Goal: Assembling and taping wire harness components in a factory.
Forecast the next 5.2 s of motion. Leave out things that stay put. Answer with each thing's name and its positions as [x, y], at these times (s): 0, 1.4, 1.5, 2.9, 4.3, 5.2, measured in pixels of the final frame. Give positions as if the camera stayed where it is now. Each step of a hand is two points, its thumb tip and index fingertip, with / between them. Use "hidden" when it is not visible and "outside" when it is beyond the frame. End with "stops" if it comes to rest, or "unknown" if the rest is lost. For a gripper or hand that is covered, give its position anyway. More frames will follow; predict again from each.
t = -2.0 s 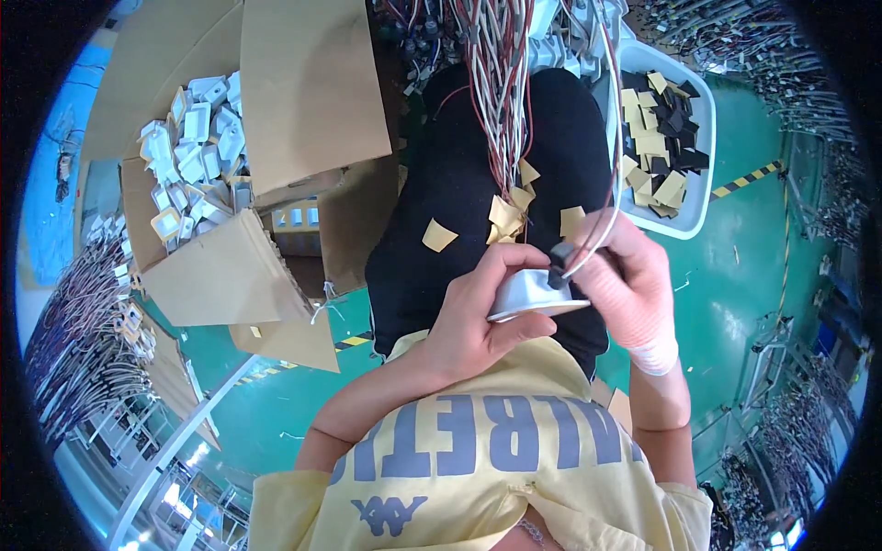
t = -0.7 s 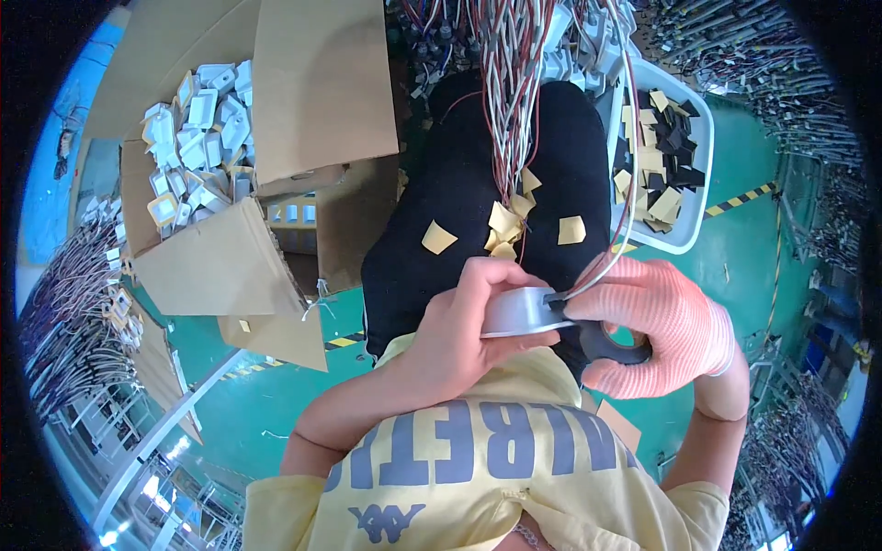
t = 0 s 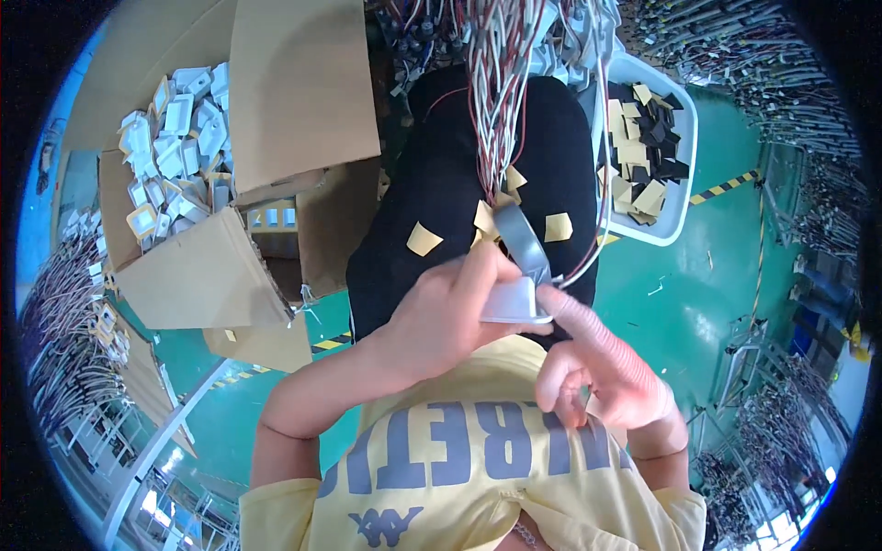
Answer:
white plastic housing: [511, 303] [513, 310] [508, 309] [520, 322] [572, 354] [530, 20]
red and white wire pair: [598, 245] [580, 184] [584, 181] [607, 234] [573, 201] hidden
black tape roll: [521, 241] [519, 258] [531, 256] [565, 267] hidden hidden
left hand: [525, 328]/[502, 284] [525, 319]/[510, 273] [528, 327]/[512, 279] [537, 336]/[536, 275] [579, 290]/[575, 303] [503, 107]/[503, 91]
right hand: [645, 394]/[535, 316] [644, 331]/[561, 248] [642, 332]/[575, 234] [573, 308]/[566, 212] [565, 312]/[549, 299] [537, 85]/[532, 61]

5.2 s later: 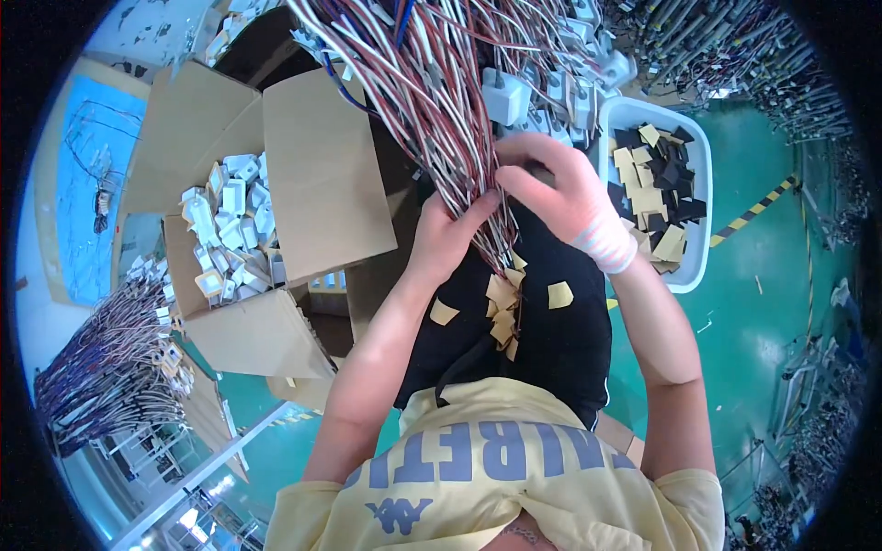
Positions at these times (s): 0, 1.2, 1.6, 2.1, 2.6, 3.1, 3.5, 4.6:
red and white wire pair: hidden [583, 224] [563, 281] [603, 272] [531, 330] [579, 301] [581, 294] [562, 318]
white plastic housing: hidden hidden hidden hidden hidden hidden [469, 322] [476, 365]
left hand: [493, 196]/[495, 178] [518, 296]/[534, 314] [526, 312]/[539, 334] [398, 268]/[415, 252] [252, 233]/[233, 211] [662, 329]/[644, 252] [487, 329]/[482, 287] [494, 371]/[494, 336]
right hand: [512, 176]/[508, 151] [624, 171]/[606, 185] [545, 306]/[539, 313] [551, 328]/[551, 333] [501, 417]/[508, 415] [533, 360]/[523, 352] [528, 357]/[519, 341] [516, 382]/[520, 367]

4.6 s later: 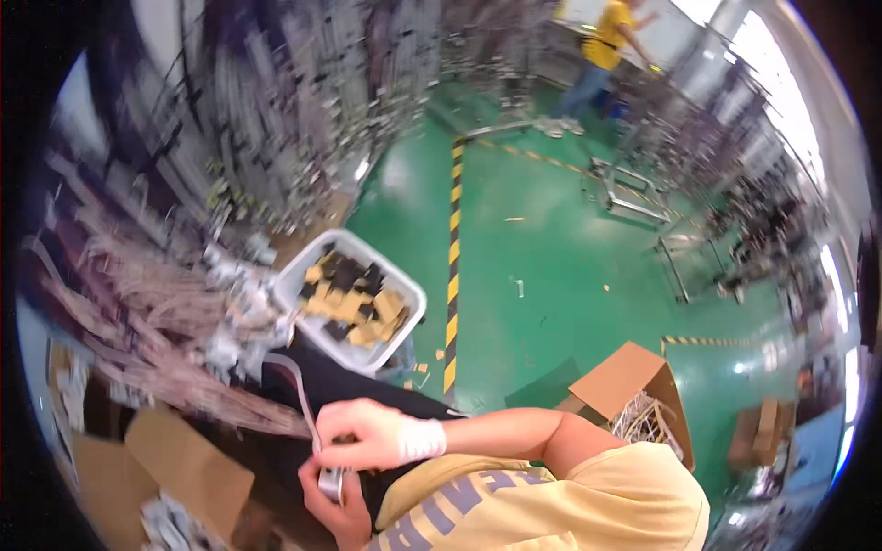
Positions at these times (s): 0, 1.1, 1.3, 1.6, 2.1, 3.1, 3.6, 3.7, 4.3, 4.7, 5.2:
black tape roll: hidden [357, 424] [360, 427] hidden hidden hidden hidden hidden hidden [357, 459] [329, 445]
red and white wire pair: [306, 413] [338, 395] [340, 397] [344, 401] [346, 401] [324, 402] hidden hidden hidden hidden [287, 410]
white plastic housing: [331, 484] [353, 467] [353, 469] [359, 475] [362, 479] [377, 461] [358, 459] [333, 441] [332, 412] [289, 405] [261, 412]
left hand: [343, 477]/[320, 461] [397, 467]/[331, 444] [394, 465]/[328, 447] [393, 479]/[347, 449] [344, 481]/[377, 454] [348, 463]/[368, 446] [350, 464]/[334, 438] [330, 446]/[331, 420] [318, 429]/[307, 399] [263, 453]/[258, 430] [302, 466]/[308, 445]
right hand: [326, 464]/[329, 457] [341, 440]/[341, 431] [344, 440]/[340, 432] [351, 446]/[344, 435] [364, 455]/[349, 449] [344, 445]/[343, 445] [356, 442]/[358, 434] [359, 458]/[364, 452] [343, 433]/[340, 427] [334, 464]/[327, 463] [301, 435]/[310, 443]

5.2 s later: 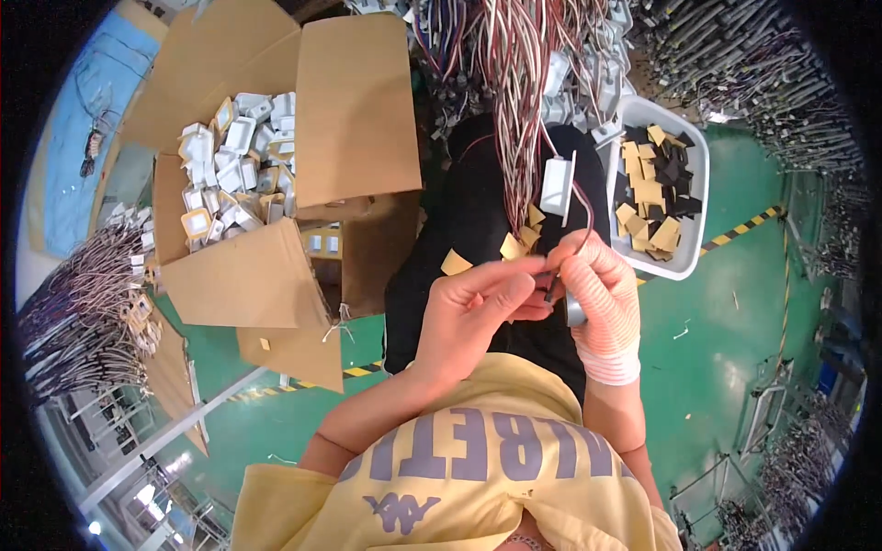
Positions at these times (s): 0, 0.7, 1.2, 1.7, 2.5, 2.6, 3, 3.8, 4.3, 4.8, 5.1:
black tape roll: [576, 306] [585, 293] [567, 299] [574, 298] [586, 297] [591, 297] [589, 300] [606, 288] [652, 227] [653, 297] [629, 293]
red and white wire pair: [587, 227] [589, 233] [581, 229] [577, 249] [570, 263] [570, 264] [564, 275] [551, 254] [543, 241] [585, 276] [560, 279]
white plastic housing: [558, 187] [567, 175] [556, 177] [571, 187] [599, 188] [614, 198] [591, 208] [573, 204] [554, 178] [592, 188] [555, 202]
black foam pad with yellow backing: hidden hidden hidden hidden hidden hidden hidden hidden hidden [613, 300] [576, 301]
left hand: [521, 279]/[538, 262] [544, 287]/[544, 285] [463, 216]/[558, 207] [526, 314]/[554, 210] [520, 305]/[528, 211] [515, 311]/[532, 216] [495, 321]/[524, 236] [541, 299]/[542, 307] [529, 269]/[538, 278] [571, 282]/[587, 283] [543, 298]/[562, 298]
right hand: [570, 263]/[555, 272] [569, 255]/[563, 266] [552, 261]/[552, 267] [547, 277]/[548, 284] [576, 255]/[571, 265] [589, 250]/[578, 255] [584, 259]/[569, 264] [591, 265]/[573, 277] [651, 225]/[659, 220] [627, 295]/[630, 291] [602, 298]/[607, 282]

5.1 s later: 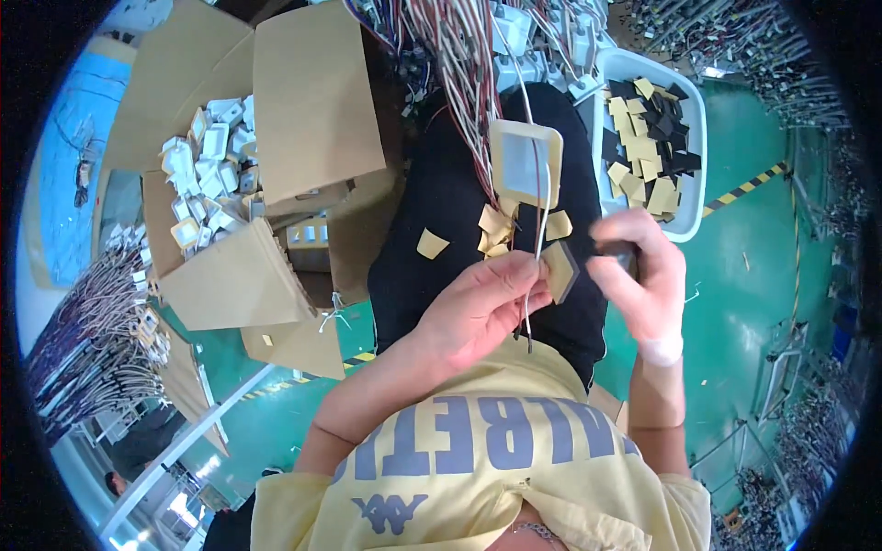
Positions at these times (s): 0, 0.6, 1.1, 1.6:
black tape roll: [619, 259] [588, 304] [593, 285] [579, 280]
black foam pad with yellow backing: [560, 271] [557, 263] [543, 244] [551, 244]
left hand: [520, 270]/[543, 268] [534, 267]/[548, 254] [538, 283]/[544, 276] [532, 270]/[541, 259]
right hand: [588, 266]/[593, 247] [566, 286]/[573, 278] [558, 267]/[566, 264] [544, 263]/[551, 264]

